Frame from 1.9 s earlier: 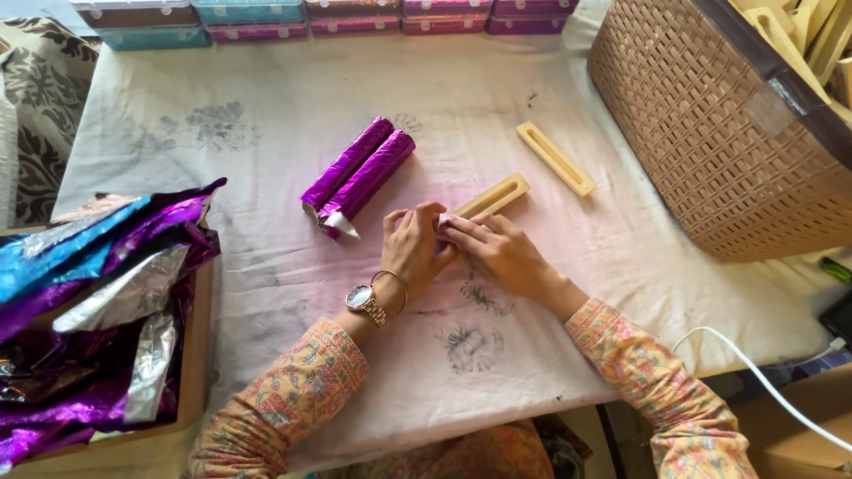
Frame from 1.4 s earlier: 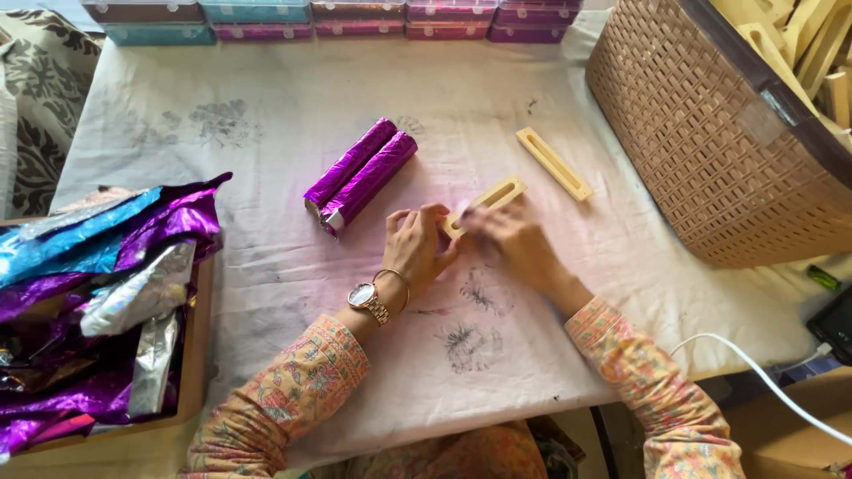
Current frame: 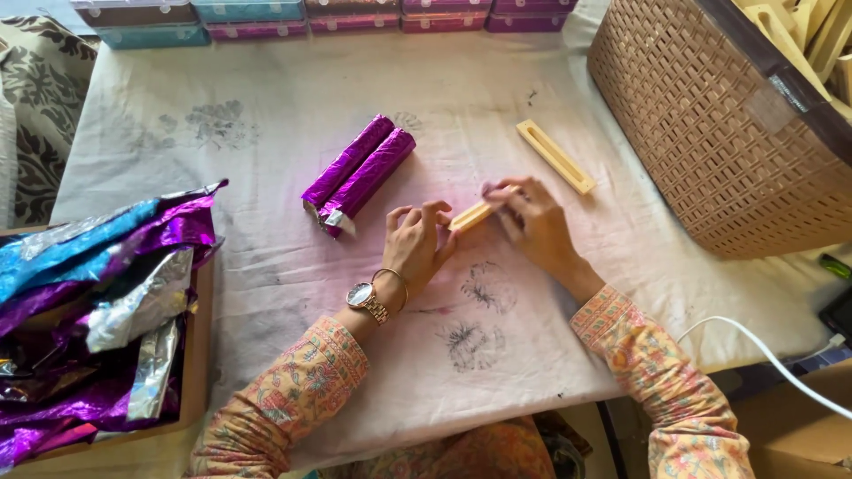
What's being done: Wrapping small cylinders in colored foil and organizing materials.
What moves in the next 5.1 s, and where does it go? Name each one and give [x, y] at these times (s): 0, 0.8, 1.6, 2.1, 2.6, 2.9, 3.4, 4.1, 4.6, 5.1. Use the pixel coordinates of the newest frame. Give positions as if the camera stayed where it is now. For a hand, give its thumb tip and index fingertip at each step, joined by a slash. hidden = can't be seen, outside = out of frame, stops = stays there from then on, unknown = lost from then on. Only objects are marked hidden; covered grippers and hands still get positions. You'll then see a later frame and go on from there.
small pale pink cloth: [494, 193] [473, 201] [453, 212] [452, 217] [483, 192] [464, 203] [476, 191] [470, 217] [511, 198] [498, 208]
right hand: [495, 211]/[489, 201] [482, 220]/[473, 198] [473, 233]/[453, 214] [467, 236]/[450, 219] [493, 209]/[480, 193] [481, 223]/[463, 208] [491, 210]/[480, 192] [484, 230]/[477, 214] [516, 202]/[511, 195] [503, 214]/[499, 210]

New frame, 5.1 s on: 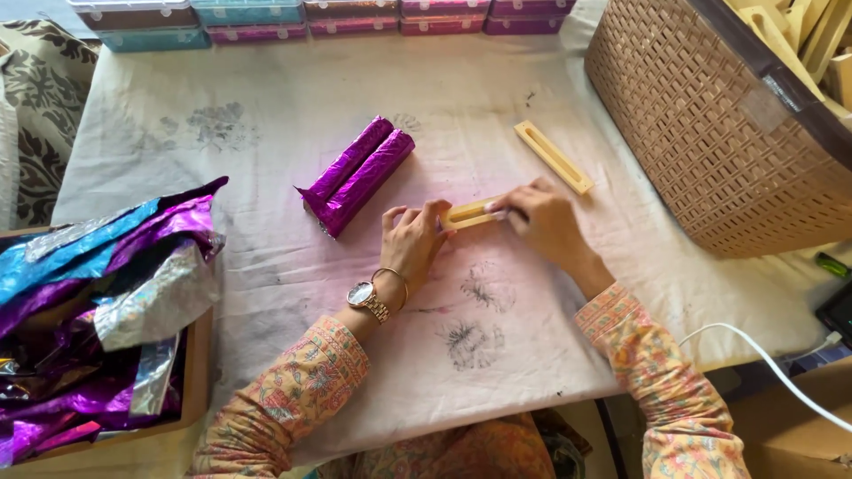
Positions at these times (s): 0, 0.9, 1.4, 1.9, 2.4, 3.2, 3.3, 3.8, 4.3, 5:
grooved wooden half-cylinder: [552, 157] [552, 157] [552, 157] [552, 157] [548, 156] [488, 187] [479, 212] [484, 211] stops
small pale pink cloth: [497, 208] [461, 226] [527, 202] [653, 199] [638, 183] stops
left hand: [453, 230]/[443, 204] [452, 232]/[441, 204] [457, 230]/[443, 206] [449, 222]/[440, 201] [448, 222]/[439, 199] [445, 228]/[431, 184] [449, 230]/[426, 179] [440, 229]/[443, 195] [444, 227]/[444, 198] [446, 222]/[439, 191]
right hand: [502, 214]/[498, 210] [475, 227]/[469, 219] [529, 197]/[524, 192] [593, 179]/[610, 148] [567, 168]/[566, 154] [513, 200]/[510, 178] [505, 219]/[498, 195] stops

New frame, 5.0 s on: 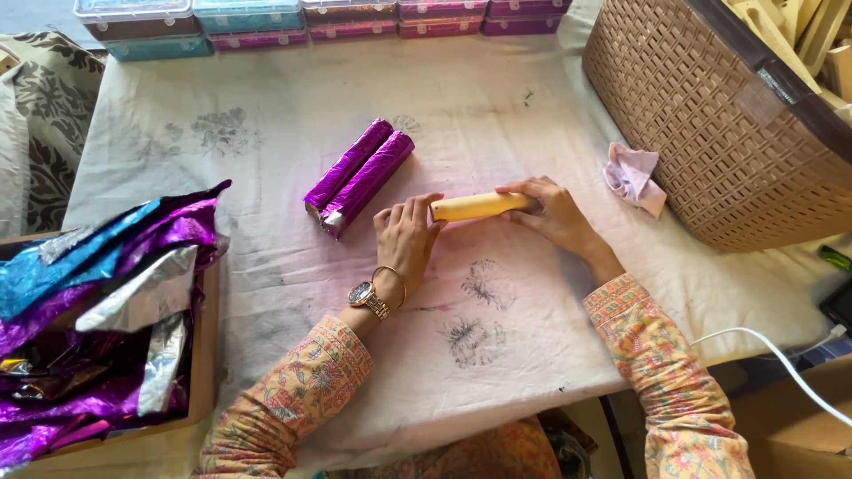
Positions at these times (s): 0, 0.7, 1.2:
left hand: [445, 221]/[437, 191] [448, 230]/[436, 190] [466, 239]/[438, 192]
right hand: [507, 221]/[500, 190] [502, 229]/[496, 189] [494, 240]/[490, 192]

